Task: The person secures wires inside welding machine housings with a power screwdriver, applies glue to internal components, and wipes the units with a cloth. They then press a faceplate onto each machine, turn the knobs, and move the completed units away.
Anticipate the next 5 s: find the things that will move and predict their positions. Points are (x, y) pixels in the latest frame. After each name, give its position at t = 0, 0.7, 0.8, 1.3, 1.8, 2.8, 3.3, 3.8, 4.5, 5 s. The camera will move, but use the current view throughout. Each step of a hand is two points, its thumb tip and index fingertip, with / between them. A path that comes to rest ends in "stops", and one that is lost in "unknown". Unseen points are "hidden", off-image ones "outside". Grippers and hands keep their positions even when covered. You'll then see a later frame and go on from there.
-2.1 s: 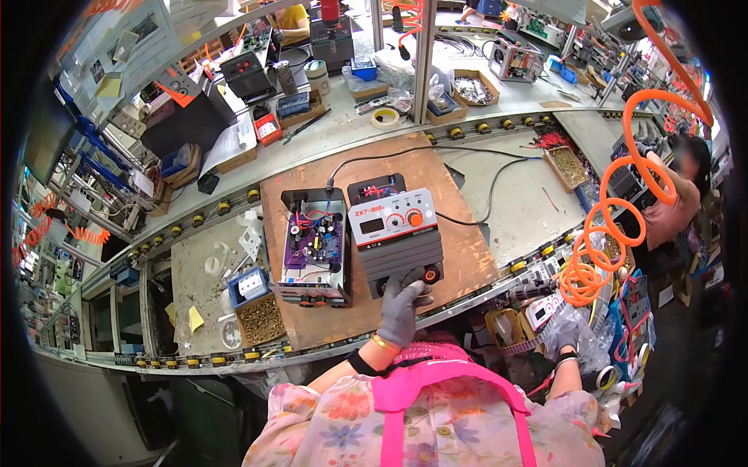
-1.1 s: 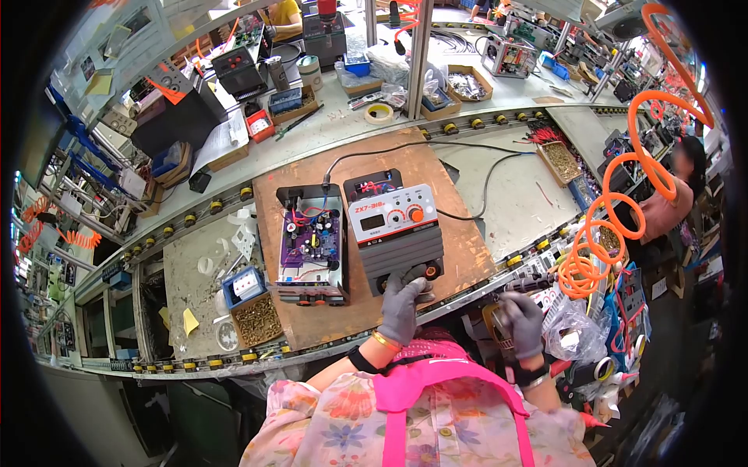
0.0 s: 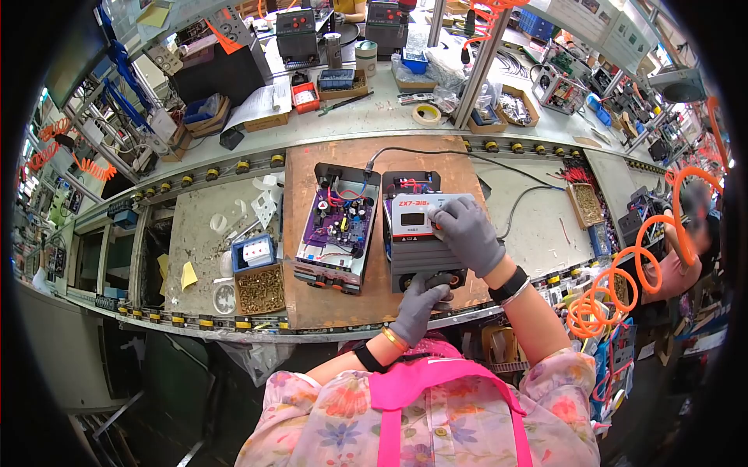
welding machine with gray faceplate and purple circuit board: (421, 233) (417, 233) (417, 233) (421, 249) (404, 273) (385, 243) stops
welding machine with gray faceplate and purple circuit board: (338, 228) (338, 228) (338, 228) (338, 228) (336, 228) (391, 176) stops
black power cables: (514, 187) (514, 187) (514, 187) (514, 187) (514, 187) (491, 256) (515, 282) (510, 191) (403, 177) (382, 244)
small orange knob: (434, 217) (436, 265) (436, 270) (436, 295) hidden hidden hidden hidden hidden hidden
left hand: (444, 286)/(443, 276) (446, 287)/(444, 276) (445, 288)/(445, 277) (428, 321)/(430, 319) (394, 342)/(395, 327) (326, 232)/(329, 233) (293, 242)/(291, 234) (436, 205)/(438, 206) (432, 144)/(428, 116) (391, 226)/(383, 202)
right hand: (438, 225)/(436, 216) (434, 221)/(434, 218) (435, 225)/(435, 219) (443, 221)/(433, 209) (364, 183)/(359, 170) (469, 245)/(457, 268) (516, 285)/(516, 283) (479, 261)/(484, 231) (413, 320)/(412, 319) (508, 254)/(513, 243)

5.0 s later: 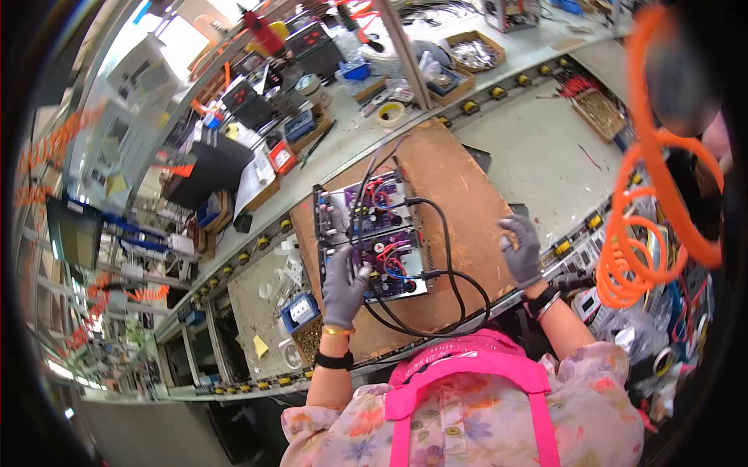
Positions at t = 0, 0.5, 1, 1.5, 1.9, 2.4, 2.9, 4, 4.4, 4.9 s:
welding machine with gray faceplate and purple circuit board: (383, 266) (386, 267) (304, 312) (168, 365) (168, 365) (168, 365) (168, 365) hidden hidden hidden
welding machine with gray faceplate and purple circuit board: (368, 208) (365, 209) (287, 262) (164, 346) (164, 346) (164, 346) (164, 346) hidden hidden hidden
brown wooden pallet board: (407, 241) (390, 249) (320, 291) (182, 352) (182, 352) (182, 352) (182, 352) (182, 352) hidden hidden
black power cables: (362, 286) (378, 316) (320, 353) (214, 390) hidden hidden hidden hidden hidden hidden
small white label sheet: hidden hidden hidden (301, 314) (301, 314) (324, 300) (329, 334) (468, 334) (432, 372) (410, 434)
left hand: (364, 267)/(349, 248) (402, 361)/(401, 345) (357, 379)/(360, 370) (287, 401)/(281, 397) (284, 346)/(283, 340) (322, 299)/(324, 297) (330, 333)/(338, 323) (469, 343)/(473, 319) (434, 375)/(440, 363) (408, 432)/(419, 426)
right hand: (505, 238)/(504, 224) (512, 237)/(518, 233) (456, 273)/(465, 277) (301, 380)/(305, 376) (330, 373)/(331, 370) (407, 360)/(408, 356) (342, 335)/(342, 318) (475, 340)/(481, 324) (443, 381)/(445, 377) (408, 442)/(412, 439)

